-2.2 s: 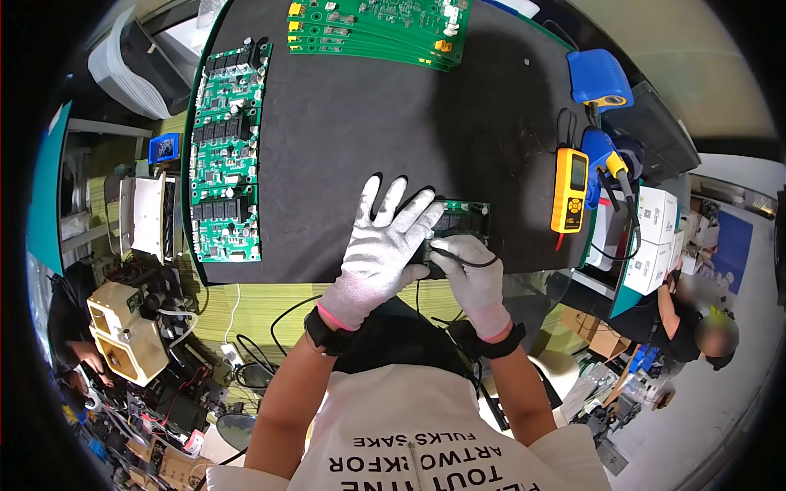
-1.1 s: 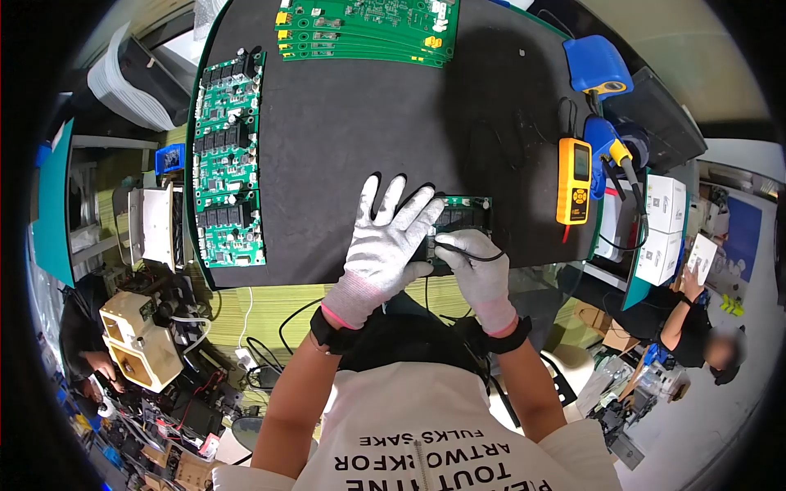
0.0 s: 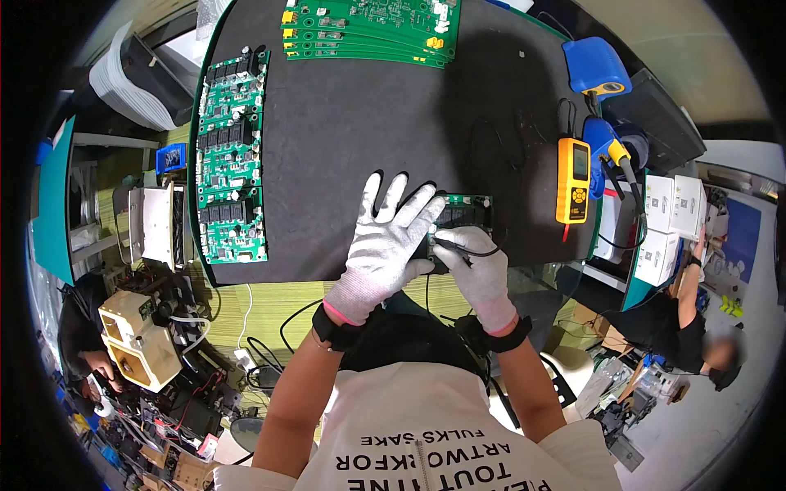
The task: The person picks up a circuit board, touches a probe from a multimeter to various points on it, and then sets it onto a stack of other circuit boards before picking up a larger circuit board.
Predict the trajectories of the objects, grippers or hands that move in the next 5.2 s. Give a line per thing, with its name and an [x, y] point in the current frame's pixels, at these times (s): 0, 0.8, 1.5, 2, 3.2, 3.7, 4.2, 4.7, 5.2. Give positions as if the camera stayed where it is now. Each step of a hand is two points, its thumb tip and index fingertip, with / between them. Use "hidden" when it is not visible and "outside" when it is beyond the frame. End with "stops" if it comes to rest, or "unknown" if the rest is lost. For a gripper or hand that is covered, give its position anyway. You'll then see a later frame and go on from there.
black corded meter probe: [445, 243] [451, 236] [448, 239] [448, 231] [450, 227] [450, 226] stops
right hand: [437, 249]/[440, 235] [447, 242]/[445, 231] [444, 244]/[445, 231] [443, 242]/[443, 227] [442, 239]/[442, 225] [442, 237]/[442, 223] stops

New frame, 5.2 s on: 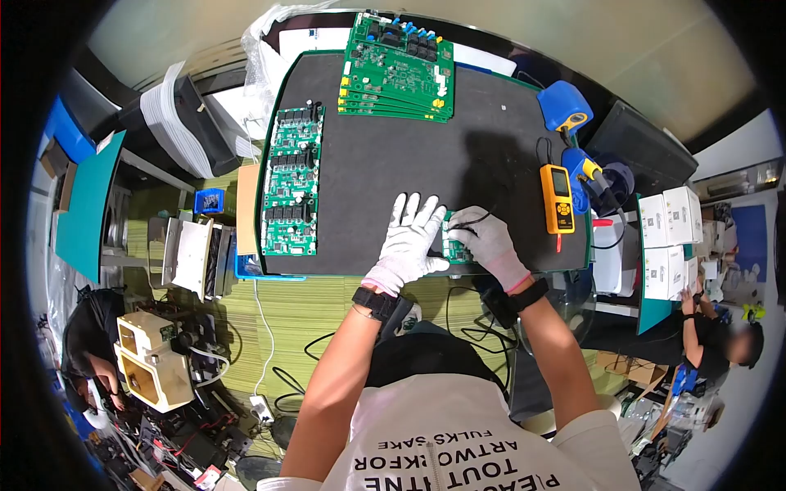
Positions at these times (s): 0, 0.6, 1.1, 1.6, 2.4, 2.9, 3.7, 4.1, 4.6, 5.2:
black corded meter probe: [457, 226] [459, 217] [457, 216] [455, 215] [456, 212] [458, 210] [465, 209] [453, 208] [432, 215] [437, 224]
right hand: [452, 235]/[453, 225] [452, 223]/[455, 220] [450, 224]/[456, 221] [448, 221]/[456, 221] [442, 220]/[458, 223] [445, 218]/[459, 224] [472, 191]/[466, 193] [467, 203]/[458, 201] [483, 246]/[480, 215] [485, 242]/[482, 213]

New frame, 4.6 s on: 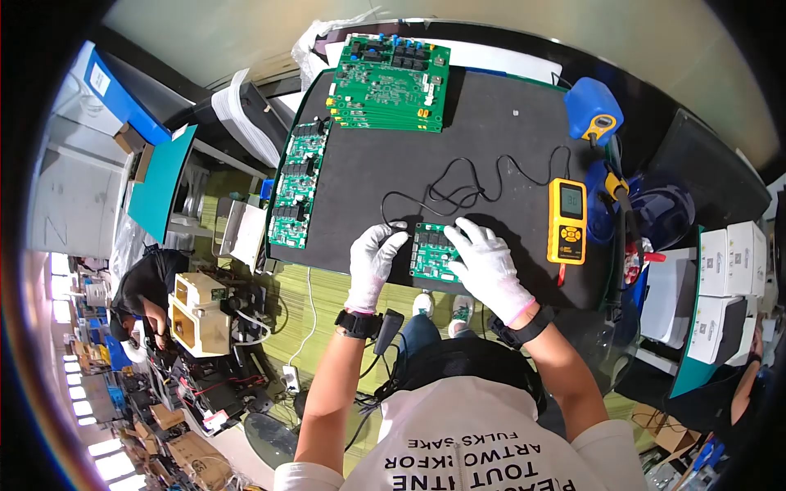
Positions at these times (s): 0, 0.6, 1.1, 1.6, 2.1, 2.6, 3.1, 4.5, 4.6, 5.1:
black corded meter probe: [398, 226] [401, 235] [403, 234] stops

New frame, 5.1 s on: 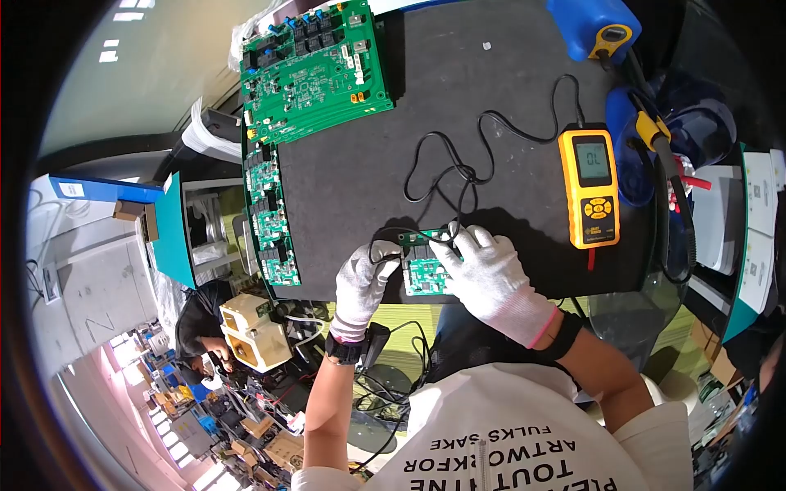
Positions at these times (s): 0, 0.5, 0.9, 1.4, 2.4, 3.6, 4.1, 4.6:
black corded meter probe: [388, 258] [391, 258] [391, 258] [390, 258] [391, 255] [391, 248] [381, 247] [393, 229]
left hand: [395, 260]/[392, 249] [398, 261]/[395, 248] [401, 263]/[394, 248] [397, 260]/[392, 249] [396, 259]/[393, 246] [399, 255]/[391, 247] [392, 256]/[387, 244] [404, 241]/[401, 230]
right hand: [449, 277]/[441, 241] [448, 278]/[440, 242] [450, 273]/[441, 241] [448, 277]/[440, 241] [449, 281]/[439, 242] [469, 294]/[451, 264] stops

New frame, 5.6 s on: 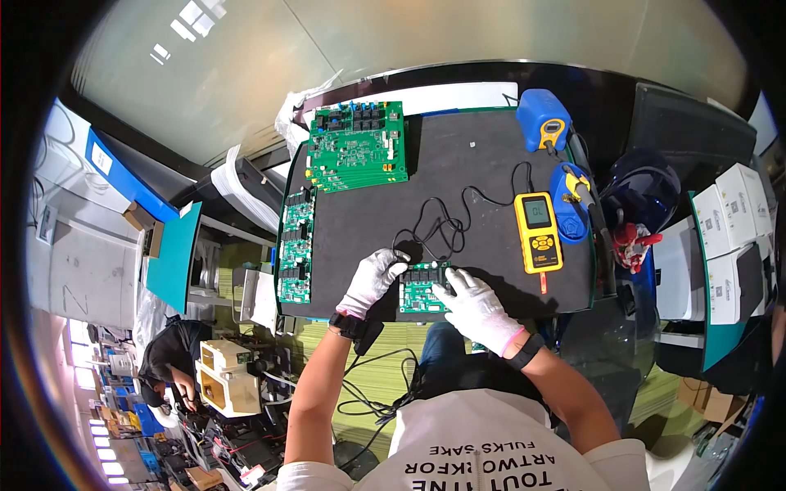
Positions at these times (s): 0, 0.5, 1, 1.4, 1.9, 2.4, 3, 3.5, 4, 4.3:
black corded meter probe: [400, 258] [397, 256] [401, 256] [402, 257] [403, 257] [408, 256] [416, 256] stops
left hand: [407, 266]/[404, 259] [403, 264]/[402, 259] [409, 264]/[405, 257] [410, 265]/[406, 258] [409, 265]/[406, 258] [412, 263]/[409, 257] [420, 262]/[420, 257] stops

